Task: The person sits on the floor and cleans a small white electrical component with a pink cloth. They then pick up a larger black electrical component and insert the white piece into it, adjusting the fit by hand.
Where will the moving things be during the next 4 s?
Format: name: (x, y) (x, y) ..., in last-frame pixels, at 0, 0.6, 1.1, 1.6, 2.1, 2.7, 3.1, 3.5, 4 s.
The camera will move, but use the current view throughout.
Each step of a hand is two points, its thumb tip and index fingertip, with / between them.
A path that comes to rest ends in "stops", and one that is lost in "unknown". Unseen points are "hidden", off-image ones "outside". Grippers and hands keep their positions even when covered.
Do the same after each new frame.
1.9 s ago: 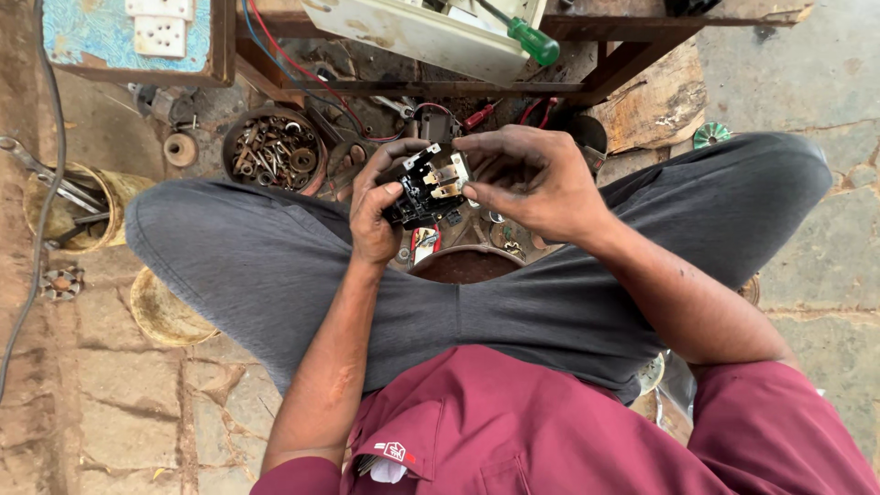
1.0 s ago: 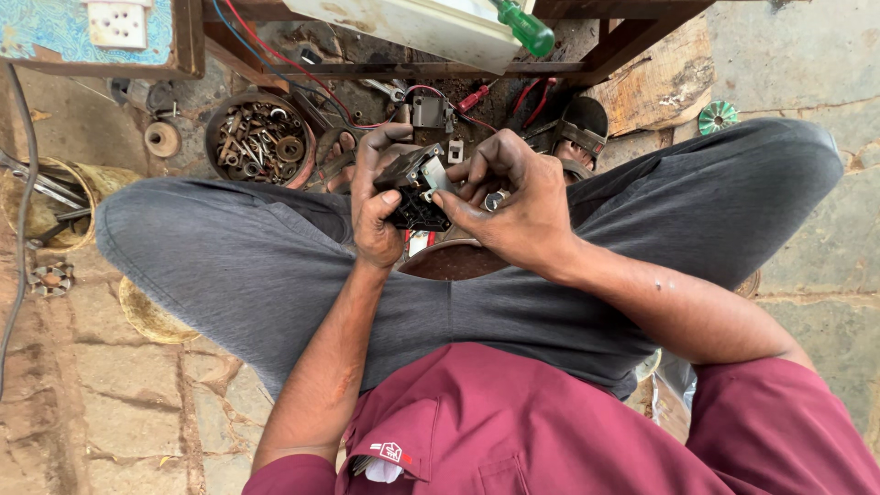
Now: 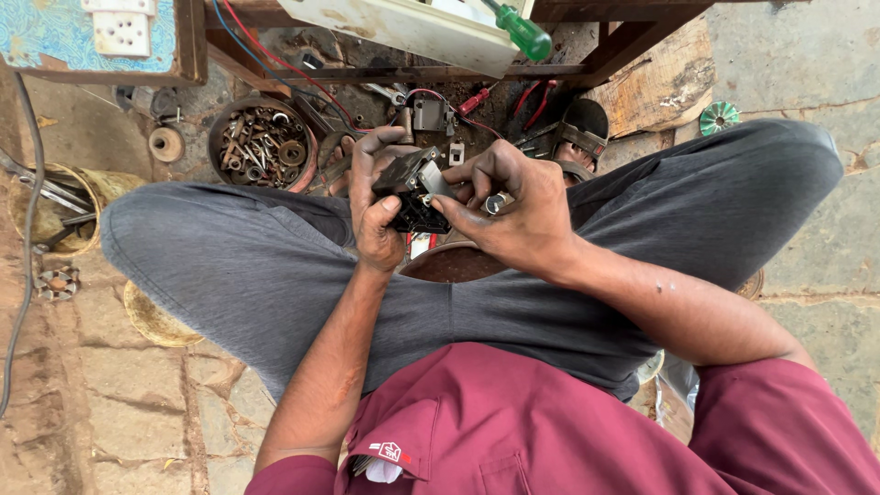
left hand: (397, 202)/(399, 131) (400, 205)/(396, 131) (398, 207)/(387, 132) (399, 207)/(388, 132) (399, 206)/(387, 132) (399, 209)/(385, 133) stops

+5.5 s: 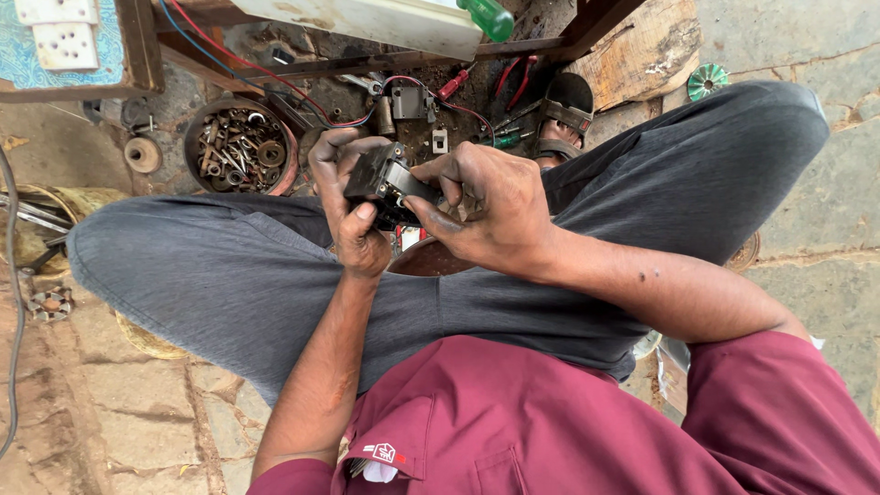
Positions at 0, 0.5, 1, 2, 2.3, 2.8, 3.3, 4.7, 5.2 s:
black contactor housing: (378, 183) (380, 185) (370, 192) (386, 158) (394, 157) (388, 153) (369, 150) (395, 145) (398, 165)
small white and metal contact carrier: (406, 182) (407, 190) (394, 193) (392, 181) (393, 176) (396, 185) (372, 174) (397, 173) (408, 204)
left hand: (369, 207)/(350, 131) (373, 211)/(354, 133) (361, 215)/(351, 135) (387, 190)/(353, 131) (390, 182)/(360, 128) (392, 201)/(348, 144) (367, 184)/(334, 134) (388, 191)/(326, 141) (389, 195)/(385, 171)
right hand: (413, 205)/(429, 178) (411, 206)/(447, 185) (398, 209)/(437, 190) (411, 191)/(403, 122) (414, 186)/(413, 117) (418, 197)/(410, 102) (438, 183)/(440, 83) (419, 193)/(427, 101) (405, 227)/(428, 181)

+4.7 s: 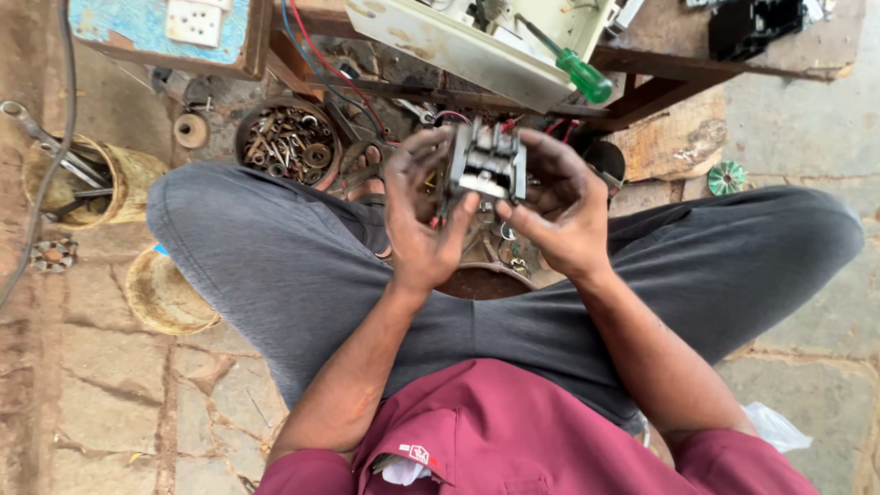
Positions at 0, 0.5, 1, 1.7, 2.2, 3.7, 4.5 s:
black contactor housing: (487, 159) (483, 178) (478, 231) (484, 226) (481, 213) (471, 189) (468, 189)
small white and metal contact carrier: (481, 184) (486, 212) (491, 241) (494, 233) (495, 214) (477, 191) (473, 190)
left hand: (471, 198)/(427, 144) (460, 204)/(460, 183) (453, 206)/(460, 207) (467, 224)/(466, 202) (469, 222)/(466, 204) (479, 207)/(476, 157) (476, 200)/(476, 154)
right hand: (498, 205)/(520, 129) (480, 232)/(526, 192) (490, 272)/(530, 220) (502, 264)/(524, 226) (494, 249)/(535, 182) (488, 209)/(490, 183) (483, 206)/(490, 177)

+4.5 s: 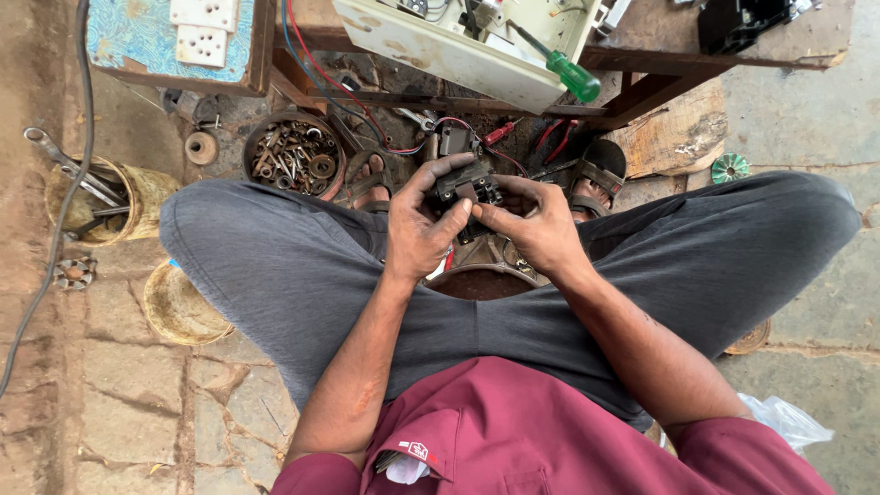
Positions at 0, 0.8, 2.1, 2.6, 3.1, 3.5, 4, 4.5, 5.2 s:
black contactor housing: (462, 193) (475, 176) (437, 259) (442, 260) (460, 269) (463, 265) (468, 258) (480, 164) (450, 196)
small white and metal contact carrier: (467, 193) hidden (467, 244) (463, 243) (493, 258) (487, 253) (493, 229) (485, 173) (469, 168)
left hand: (470, 203)/(468, 158) (471, 195)/(448, 146) (424, 253)/(447, 203) (436, 252)/(452, 204) (462, 260)/(481, 218) (458, 268)/(485, 206) (453, 248)/(475, 205) (470, 193)/(455, 151) (376, 178)/(451, 141)
right hand: (478, 208)/(485, 179) (484, 204)/(500, 156) (440, 326)/(492, 226) (454, 300)/(487, 238) (441, 297)/(498, 226) (451, 305)/(490, 226) (443, 290)/(507, 194) (499, 190)/(500, 132) (442, 251)/(479, 145)

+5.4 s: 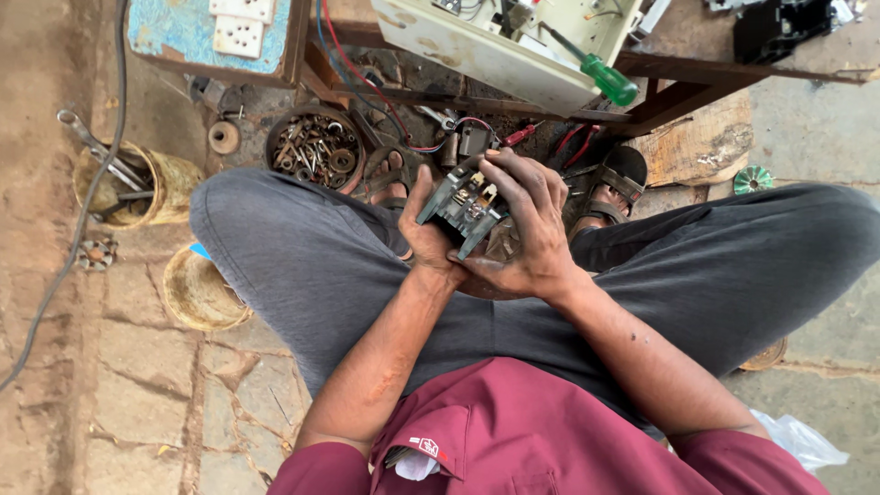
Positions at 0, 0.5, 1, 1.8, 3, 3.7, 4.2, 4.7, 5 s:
black contactor housing: (463, 210) (460, 209) (487, 185) (578, 208) (540, 234) (540, 236) (551, 222) (513, 242) (505, 245)
small white and metal contact carrier: (480, 188) (472, 193) (469, 214) (470, 217) (489, 239) (503, 235) (463, 227) (453, 221) (455, 218)
left hand: (416, 167)/(476, 157) (417, 168)/(475, 144) (426, 165)/(493, 163) (464, 173)/(500, 155) (492, 199)/(507, 192) (499, 197)/(509, 199) (434, 165)/(458, 210) (408, 160)/(444, 201) (406, 162)/(446, 201)
right hand: (457, 257)/(487, 164) (459, 253)/(476, 171) (476, 236)/(511, 152) (533, 202)/(537, 182) (517, 243)/(526, 223) (520, 250)/(519, 230) (513, 221)/(523, 208) (487, 239)/(494, 224) (498, 223)/(496, 215)

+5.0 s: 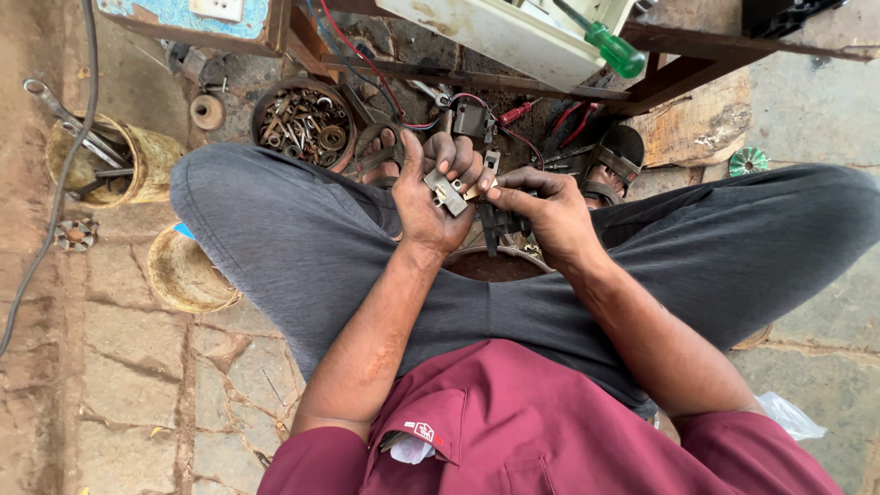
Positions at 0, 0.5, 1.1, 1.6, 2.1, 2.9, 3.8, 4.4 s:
black contactor housing: (500, 220) (510, 211) (493, 221) (494, 223) (499, 219) (540, 163) (572, 122) (575, 133)
small white and metal contact carrier: (448, 193) (455, 193) (454, 193) (453, 196) (459, 197) (460, 146) (468, 155) (450, 144)
left hand: (396, 132)/(439, 174) (396, 140)/(445, 162) (388, 151)/(440, 163) (390, 164)/(439, 162) (405, 161)/(435, 155) (444, 152)/(439, 134) (447, 156)/(449, 141) (432, 153)/(435, 135)
right hand: (492, 197)/(491, 190) (488, 201)/(498, 187) (473, 214)/(483, 198) (467, 221)/(475, 202) (469, 219)/(474, 198) (586, 118)/(537, 128) (559, 173)/(632, 94) (528, 170)/(629, 94)

